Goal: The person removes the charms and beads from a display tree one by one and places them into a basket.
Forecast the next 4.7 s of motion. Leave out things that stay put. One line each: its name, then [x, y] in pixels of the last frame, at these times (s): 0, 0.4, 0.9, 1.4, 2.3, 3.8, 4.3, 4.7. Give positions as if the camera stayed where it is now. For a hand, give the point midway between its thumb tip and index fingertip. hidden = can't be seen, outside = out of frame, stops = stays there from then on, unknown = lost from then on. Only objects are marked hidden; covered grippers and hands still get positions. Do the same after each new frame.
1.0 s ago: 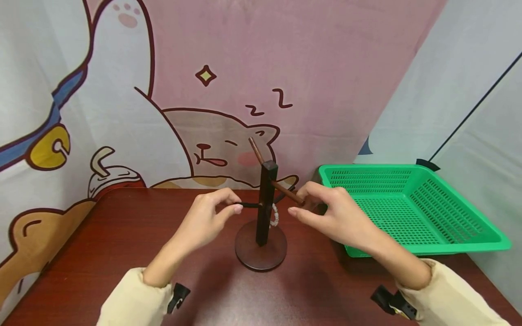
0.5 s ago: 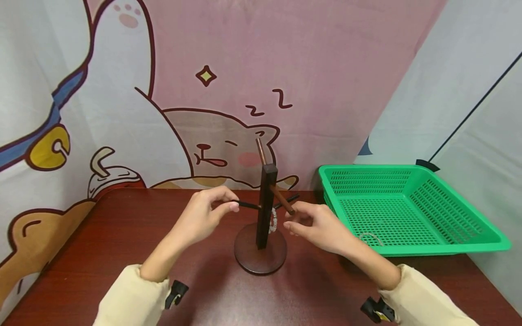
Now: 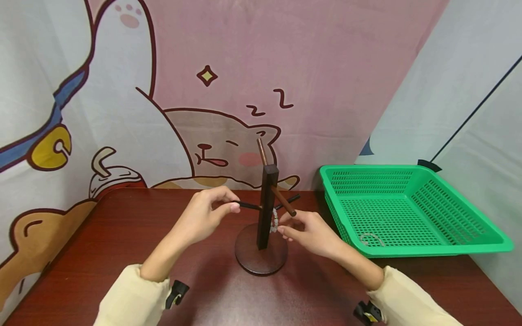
pale beaded charm bracelet: [275, 220] [275, 221] [276, 221] [278, 220] [282, 215] [303, 202] [316, 204] [340, 206]
right hand: [284, 230] [280, 228] [280, 227] [282, 224] [293, 216] [316, 203] [332, 206] [358, 207]

